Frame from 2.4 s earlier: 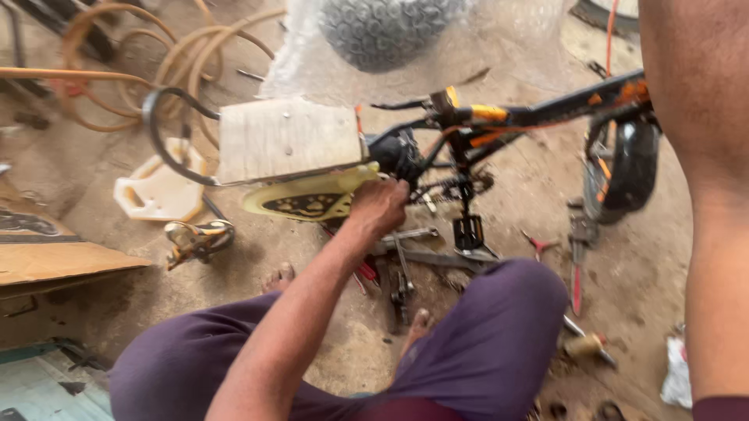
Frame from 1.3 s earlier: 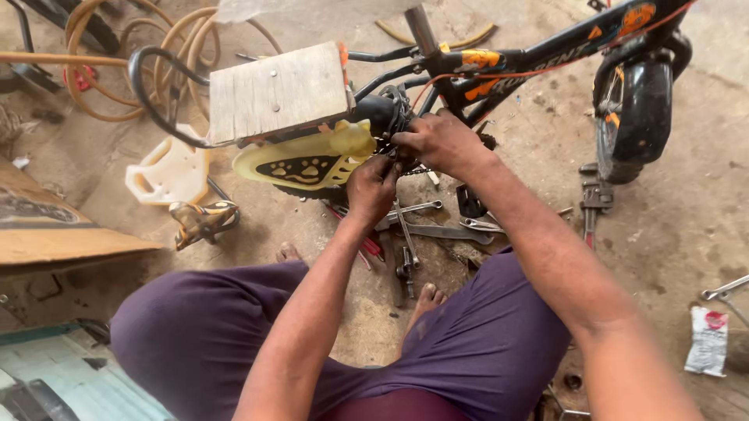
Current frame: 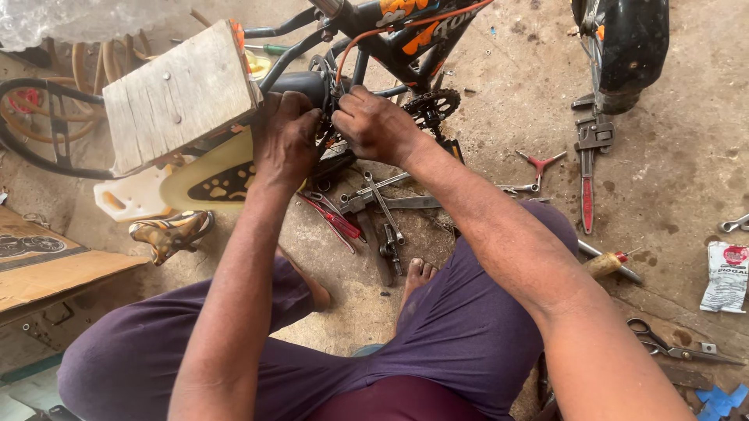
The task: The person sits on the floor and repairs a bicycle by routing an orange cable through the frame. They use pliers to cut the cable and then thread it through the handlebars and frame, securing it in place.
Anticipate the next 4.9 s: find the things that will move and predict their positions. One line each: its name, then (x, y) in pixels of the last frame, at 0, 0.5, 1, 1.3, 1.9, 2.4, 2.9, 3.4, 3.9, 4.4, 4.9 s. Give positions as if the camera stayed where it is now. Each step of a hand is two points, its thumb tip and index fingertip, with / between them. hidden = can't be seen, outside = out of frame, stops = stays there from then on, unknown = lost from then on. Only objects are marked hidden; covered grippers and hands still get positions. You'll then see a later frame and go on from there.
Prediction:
dirty khaki rag: (450, 236) (450, 236) (450, 236) (450, 236) (450, 236) (450, 236) (450, 236) (450, 236) (450, 236) (450, 236) (547, 266)
left hand: (313, 123)/(320, 117) (319, 123)/(317, 119) (317, 122)/(319, 120) (310, 119)/(312, 124) (330, 167)/(329, 161) (332, 157)/(333, 154) (356, 137)/(331, 103) (349, 127)/(340, 105) (355, 123)/(346, 120) (348, 129)/(349, 127) (359, 159)/(406, 153)
right hand: (350, 118)/(352, 125) (347, 124)/(350, 123) (341, 118)/(347, 122) (342, 114)/(342, 119) (353, 108)/(352, 105) (361, 112)/(357, 109) (356, 106)/(357, 106) (364, 107)/(362, 107) (358, 101)/(349, 97) (488, 134)/(485, 121) (517, 238)/(541, 237)

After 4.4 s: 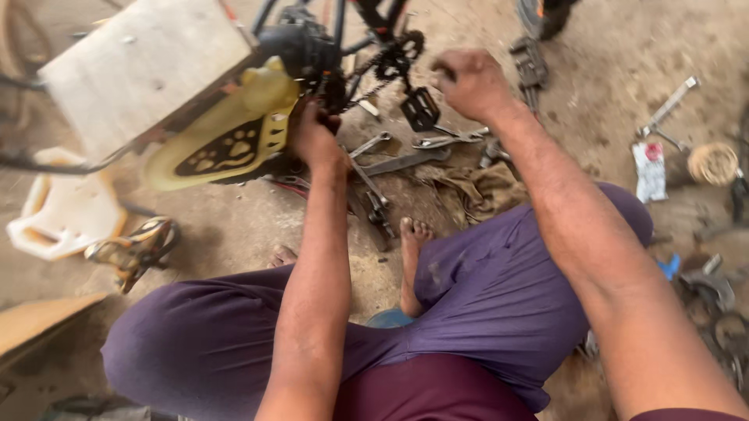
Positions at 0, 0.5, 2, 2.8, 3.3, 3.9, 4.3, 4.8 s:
dirty khaki rag: (480, 191) (507, 198) (427, 139) (428, 104) (387, 129) (436, 123) (478, 106) (500, 153)
left hand: (309, 102)/(310, 100) (331, 123)/(373, 110) (427, 139)/(438, 130) (425, 128)/(441, 118) (373, 118)/(398, 109) (367, 113)/(407, 92) (444, 136)/(443, 115) (304, 158)/(292, 146)
right hand: (440, 79)/(435, 68) (476, 181)/(496, 176) (429, 136)/(432, 120) (437, 112)/(445, 103) (389, 147)/(384, 140) (439, 122)/(434, 116) (505, 107)/(494, 102) (468, 129)/(471, 123)

